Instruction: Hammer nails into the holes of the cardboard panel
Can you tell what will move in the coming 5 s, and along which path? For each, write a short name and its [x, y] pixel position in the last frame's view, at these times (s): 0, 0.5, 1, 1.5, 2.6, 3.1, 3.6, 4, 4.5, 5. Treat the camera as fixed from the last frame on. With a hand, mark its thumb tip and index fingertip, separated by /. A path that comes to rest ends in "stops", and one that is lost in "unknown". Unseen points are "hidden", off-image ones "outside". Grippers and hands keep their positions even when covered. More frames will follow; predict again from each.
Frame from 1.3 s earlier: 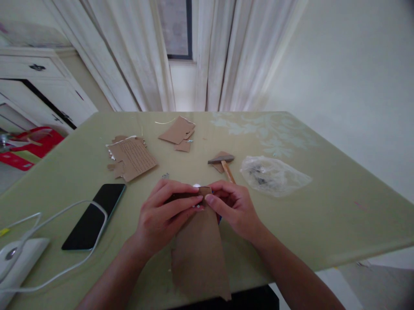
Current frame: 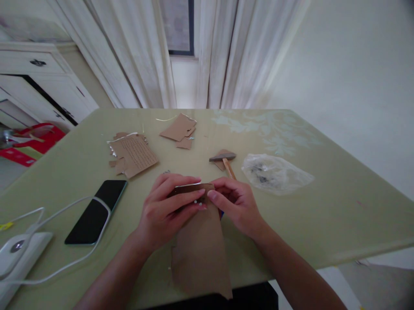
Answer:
perforated cardboard panel: [199, 239] [199, 236] [199, 237] [199, 237] [197, 241] [198, 236] [201, 241] [208, 221] [213, 218] [213, 219]
small bunch of nails: [199, 202] [199, 205] [199, 205] [199, 207] [199, 205] [198, 207] [191, 207] [152, 179] [158, 179] [162, 176]
left hand: [200, 201]/[203, 193] [198, 201]/[203, 199] [199, 204]/[203, 201] [200, 204]/[205, 201] [198, 200]/[203, 201] [197, 202]/[203, 203] [194, 203]/[200, 203] [161, 173]/[162, 174] [160, 177]/[156, 182] [161, 173]/[158, 178]
right hand: [207, 193]/[207, 193] [206, 194]/[206, 194] [206, 195]/[206, 195] [206, 195]/[205, 195] [207, 196]/[206, 196] [205, 194]/[204, 194] [206, 197]/[205, 196] [217, 178]/[216, 182] [211, 179]/[214, 170] [210, 178]/[214, 172]

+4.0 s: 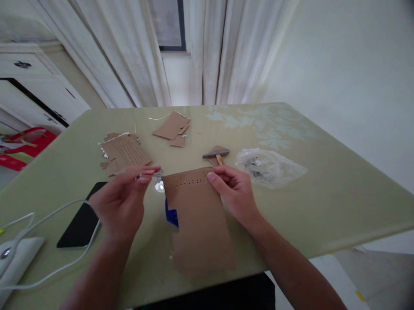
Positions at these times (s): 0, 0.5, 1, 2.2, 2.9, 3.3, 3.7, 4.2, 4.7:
perforated cardboard panel: [199, 218] [205, 215] [206, 216] [203, 218] [212, 214] [206, 217] [201, 220] [200, 227] [198, 226]
small bunch of nails: [140, 178] [152, 178] [156, 175] [159, 176] hidden hidden hidden hidden hidden
left hand: [149, 171]/[151, 173] [153, 176]/[151, 181] [155, 172]/[153, 177] [153, 173]/[154, 173] [174, 181]/[174, 183] [166, 179]/[165, 183] [174, 167]/[183, 176] [191, 195]/[192, 181] [167, 167]/[170, 166]
right hand: [206, 174]/[207, 178] [202, 176]/[206, 166] [202, 174]/[207, 169] [203, 172]/[208, 173] [212, 165]/[216, 168] [207, 168]/[212, 171] [205, 171]/[209, 174] [214, 165]/[217, 165] [222, 172]/[223, 162]

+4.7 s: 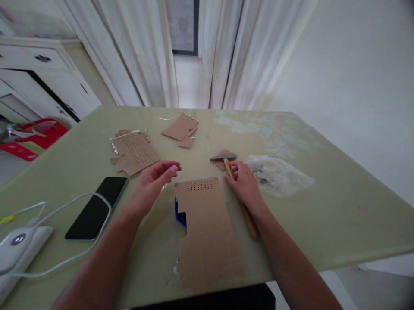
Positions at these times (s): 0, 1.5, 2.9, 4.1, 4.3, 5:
small steel nail: [176, 168] [174, 161] [181, 185] [185, 188] stops
left hand: [177, 168]/[178, 167] [176, 162]/[177, 159] [178, 180]/[179, 185] [181, 189]/[186, 191] stops
right hand: [227, 176]/[229, 166] [228, 175]/[229, 167] [209, 182]/[211, 184] stops

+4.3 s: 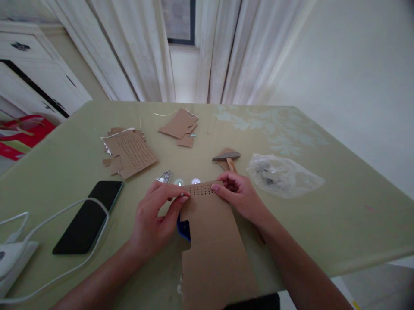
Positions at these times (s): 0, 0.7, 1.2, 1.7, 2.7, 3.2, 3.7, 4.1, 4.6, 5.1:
perforated cardboard panel: [214, 241] [215, 240] [215, 241] [212, 242] [212, 242] [212, 242] [212, 242] [211, 240] [211, 237] [203, 240]
wooden-handled hammer: [232, 167] [232, 167] [232, 167] [235, 174] [238, 183] [226, 194] [222, 194] [220, 196] [227, 188] [236, 171]
left hand: [183, 195]/[187, 197] [182, 196]/[187, 198] [185, 195]/[190, 197] [190, 196]/[193, 197] [190, 192]/[195, 194] [191, 192]/[197, 193] [191, 193]/[195, 194] [200, 205]/[195, 181] [197, 205]/[192, 180] [163, 173]/[165, 172]
right hand: [210, 186]/[217, 188] [211, 186]/[217, 188] [209, 186]/[216, 188] [231, 176]/[232, 174] [235, 197]/[225, 183] [232, 207]/[220, 191] [229, 203]/[218, 192] [224, 203]/[215, 195] [227, 197]/[220, 190] [232, 167]/[224, 168]

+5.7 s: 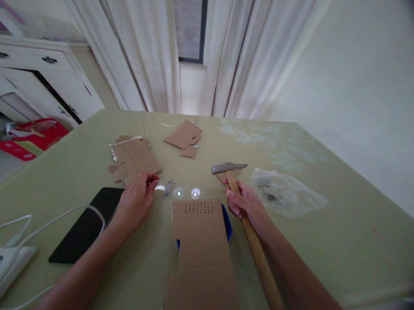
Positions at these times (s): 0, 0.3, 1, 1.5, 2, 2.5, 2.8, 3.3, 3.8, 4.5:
wooden-handled hammer: [237, 192] [232, 197] [227, 200] stops
small steel nail: [157, 178] [172, 191] [186, 209] stops
left hand: [157, 182]/[157, 182] [170, 190]/[175, 200] [181, 208]/[190, 213] [184, 206]/[184, 205] [185, 208]/[186, 208] [185, 207]/[187, 210] stops
right hand: [227, 188]/[224, 185] [222, 194]/[220, 188] [211, 205]/[214, 190] [211, 201]/[216, 188] [211, 202]/[215, 188] [211, 202]/[215, 188] [210, 202]/[215, 188] [210, 202]/[215, 187] [210, 202]/[215, 187] [211, 199]/[217, 186]

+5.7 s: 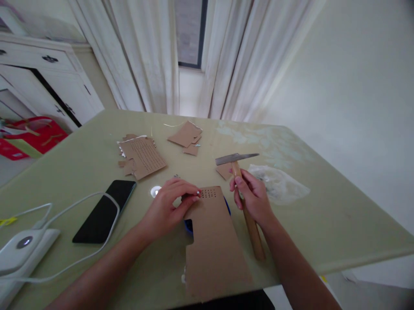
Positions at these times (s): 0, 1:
wooden-handled hammer: [240, 183] [229, 199]
right hand: [236, 175]/[231, 179] [224, 205]/[233, 219]

